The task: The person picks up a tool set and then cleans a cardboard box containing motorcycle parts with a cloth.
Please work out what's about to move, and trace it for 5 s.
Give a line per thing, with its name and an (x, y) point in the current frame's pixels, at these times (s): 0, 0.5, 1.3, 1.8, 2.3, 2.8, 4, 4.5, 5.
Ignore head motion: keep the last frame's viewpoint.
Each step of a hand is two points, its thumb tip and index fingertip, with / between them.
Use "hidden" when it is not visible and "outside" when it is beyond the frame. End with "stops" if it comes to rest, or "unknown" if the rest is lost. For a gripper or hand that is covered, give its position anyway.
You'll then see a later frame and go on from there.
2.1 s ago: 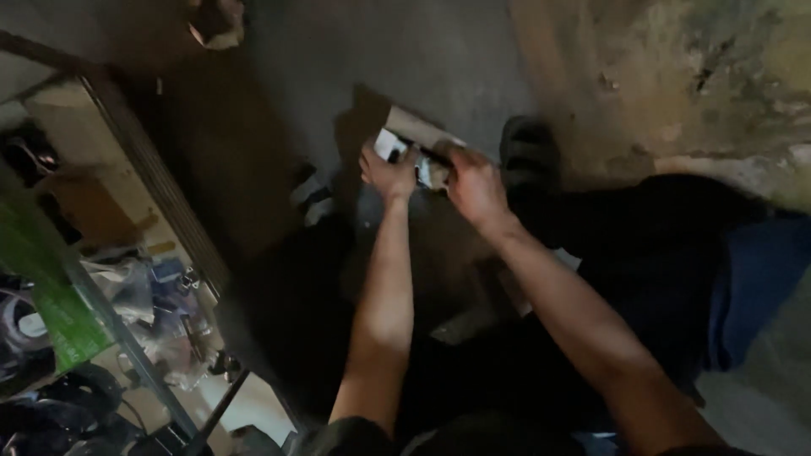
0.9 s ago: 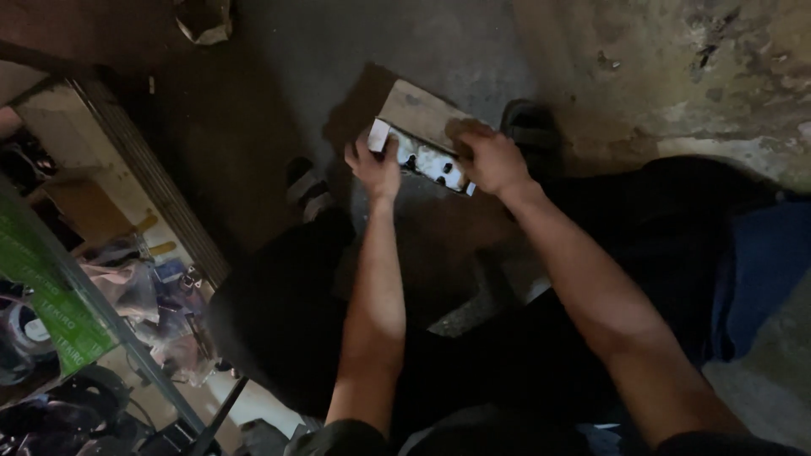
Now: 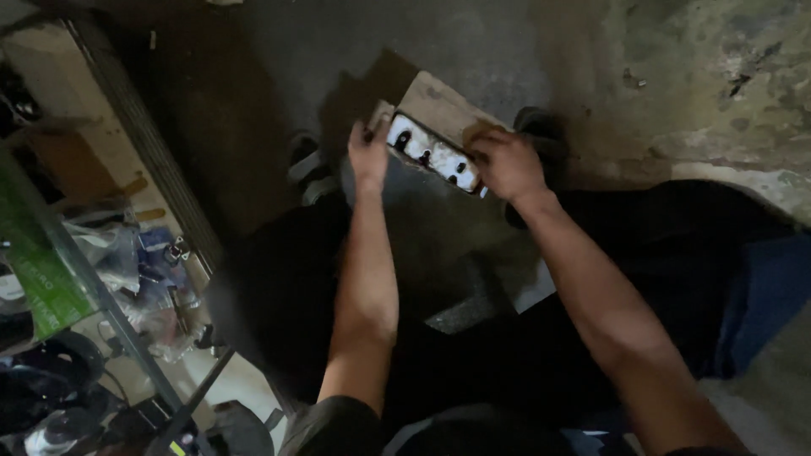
white cardboard box: (437, 149) (434, 138) (429, 135) (427, 131) (424, 128) (416, 136) (430, 136) (440, 99) (450, 93)
white foam tray of metal tools: (433, 153) (432, 142) (429, 136) (413, 130) (409, 127) (408, 126) (494, 118) (486, 81) (500, 96)
left hand: (384, 119)/(365, 119) (413, 144)/(380, 121) (402, 141)/(372, 123) (396, 148)/(373, 122) (401, 141)/(372, 118) (376, 142)/(372, 134) (380, 141)/(389, 155) (476, 175)/(435, 156) (459, 179)/(437, 152)
right hand: (479, 164)/(472, 147) (479, 144)/(477, 130) (480, 133)/(480, 115) (423, 152)/(441, 104) (414, 153)/(435, 111) (414, 151)/(428, 109) (480, 144)/(486, 120) (463, 115)/(480, 101) (468, 119)/(481, 120)

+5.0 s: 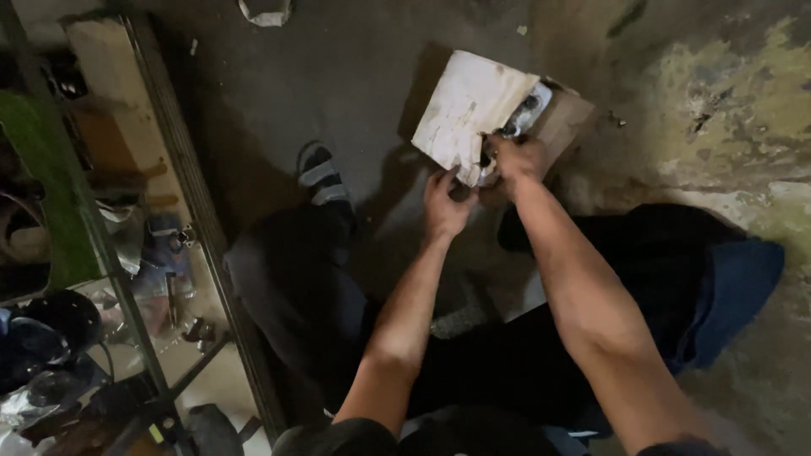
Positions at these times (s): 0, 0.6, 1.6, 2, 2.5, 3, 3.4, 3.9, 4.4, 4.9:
white cardboard box: (475, 114) (476, 115) (484, 131) (439, 150) (401, 137) (304, 91) (276, 67) (292, 75) (287, 59) outside
white foam tray of metal tools: (520, 120) (506, 152) (505, 175) (480, 180) (458, 173) (470, 152) (478, 121) (472, 127) (466, 134) (473, 130)
left hand: (475, 191)/(457, 165) (467, 184)/(456, 168) (446, 192)/(443, 176) (400, 172)/(424, 177) (365, 167)/(383, 159) (276, 131)/(298, 111) (268, 121)/(305, 115) (278, 138)/(318, 109) (270, 129)/(308, 96) outside/(208, 2)
right hand: (490, 138)/(500, 141) (495, 141)/(492, 149) (492, 167)/(489, 179) (468, 177)/(475, 177) (464, 192)/(473, 187) (503, 189)/(492, 189) (496, 155)/(488, 158) (481, 161)/(477, 180) (464, 179)/(481, 169) (464, 151)/(474, 126)

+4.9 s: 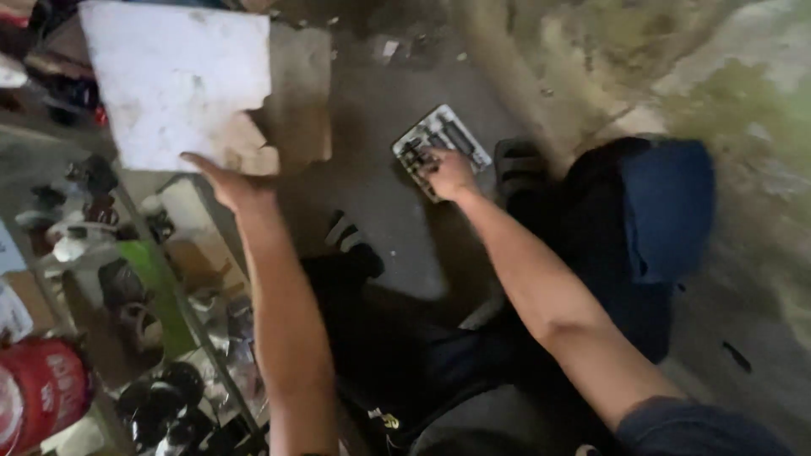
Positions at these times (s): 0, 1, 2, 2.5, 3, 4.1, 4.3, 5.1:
white cardboard box: (188, 89) (213, 135) (327, 105) (363, 128) (399, 144) (434, 205) (422, 174) (427, 101)
dark blue cloth: (668, 209) (699, 184) (437, 96) (428, 98) (467, 49) (420, 111) (450, 92) (548, 84)
left hand: (184, 157)/(211, 154) (199, 180)/(211, 167) (261, 157)/(295, 142) (303, 160)/(317, 160) (326, 148)/(297, 132) (417, 157)/(427, 147) (414, 167)/(389, 157) (434, 181)/(464, 157)
right hand: (420, 174)/(423, 152) (713, 215)/(732, 208) (476, 114)/(464, 88) (440, 126)/(440, 72) (442, 89)/(466, 23) (415, 165)/(438, 74) (426, 140)/(458, 59) (501, 108)/(552, 61)

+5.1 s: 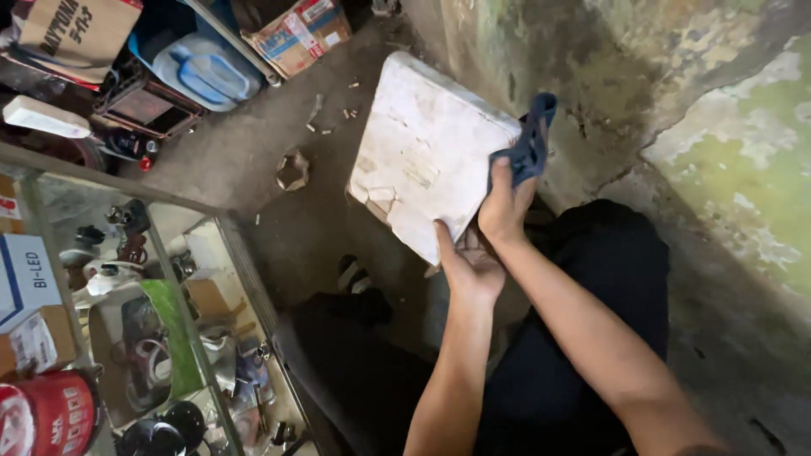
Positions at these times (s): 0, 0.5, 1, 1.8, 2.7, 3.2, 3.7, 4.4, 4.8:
white cardboard box: (428, 155) (406, 171) (372, 163) (371, 164) (401, 177) (400, 159) (393, 174) (380, 151) (345, 155)
dark blue cloth: (528, 142) (517, 123) (470, 163) (428, 199) (490, 116) (481, 125) (452, 134) (516, 114) (402, 213)
left hand: (435, 223)/(463, 203) (419, 234)/(435, 224) (422, 211)/(443, 195) (392, 212)/(417, 193) (424, 223)/(430, 214) (421, 210)/(429, 201) (408, 216)/(423, 212) (389, 207)/(403, 193) (382, 199)/(386, 187)
right hand: (490, 161)/(533, 124) (522, 131)/(508, 122) (458, 180)/(460, 171) (420, 233)/(434, 184) (456, 160)/(474, 128) (453, 159)/(475, 138) (449, 150)/(473, 110) (532, 114)/(505, 122) (405, 226)/(418, 178)

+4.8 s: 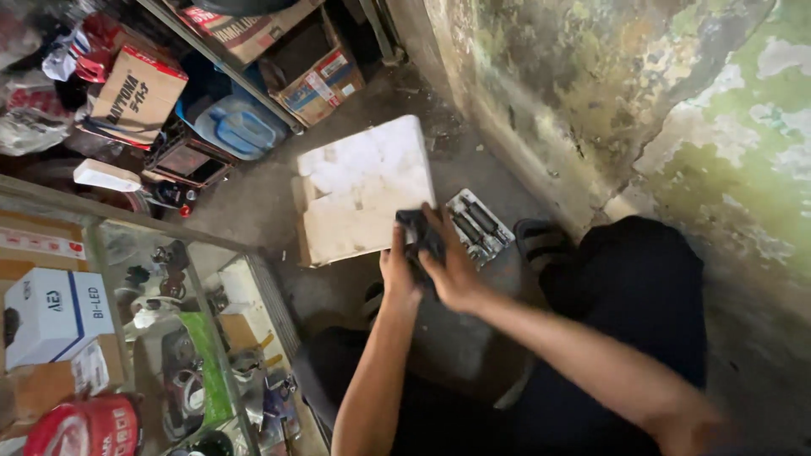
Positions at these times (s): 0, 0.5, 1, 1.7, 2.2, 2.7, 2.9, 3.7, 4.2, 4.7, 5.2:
white cardboard box: (365, 190) (384, 198) (401, 188) (422, 211) (416, 197) (415, 199) (426, 192) (435, 210) (455, 215) (487, 234) (482, 237)
dark blue cloth: (419, 241) (464, 222) (475, 199) (491, 142) (497, 182) (460, 216) (462, 218) (467, 221) (454, 211) (475, 178) (478, 177)
left hand: (401, 228)/(404, 217) (409, 243)/(416, 233) (402, 242)/(428, 224) (434, 251)/(440, 240) (418, 248)/(428, 234) (423, 247)/(424, 238) (405, 248)/(426, 233) (462, 270)/(419, 222) (459, 274)/(417, 232) (450, 282)/(427, 237) (450, 281)/(427, 240)
right hand: (423, 252)/(433, 207) (466, 205)/(453, 215) (468, 216)/(479, 185) (477, 152)/(467, 172) (504, 163)/(479, 177) (456, 232)/(445, 235) (454, 231)/(447, 234) (470, 224)/(448, 234) (444, 219)/(453, 184) (457, 190)/(465, 157) (458, 193)/(460, 178)

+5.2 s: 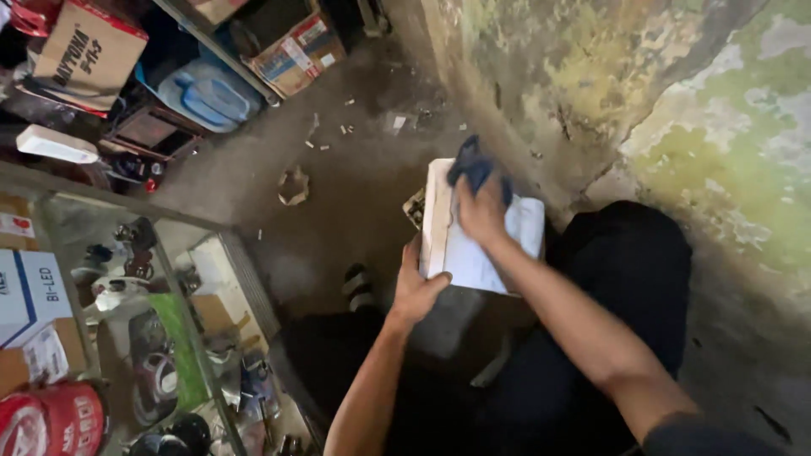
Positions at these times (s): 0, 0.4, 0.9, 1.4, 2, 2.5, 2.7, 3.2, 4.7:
white cardboard box: (479, 234) (482, 244) (476, 254) (457, 204) (475, 221) (413, 182) (408, 181) (421, 202) (443, 228)
dark blue cloth: (476, 172) (468, 160) (456, 177) (441, 257) (438, 286) (463, 231) (463, 222) (449, 206) (446, 211)
left hand: (445, 278)/(423, 235) (456, 289)/(429, 241) (460, 291)/(430, 248) (362, 253)/(394, 232) (402, 261)/(409, 252) (371, 248)/(362, 228) (372, 246)/(358, 225) (409, 248)/(388, 228) (426, 267)/(383, 226)
right hand: (456, 188)/(458, 174) (456, 173)/(476, 143) (452, 189)/(465, 164) (431, 306)/(412, 278) (472, 332)/(426, 327) (465, 282)/(446, 258) (463, 245)/(449, 227) (436, 227)/(432, 195) (432, 207)/(421, 184)

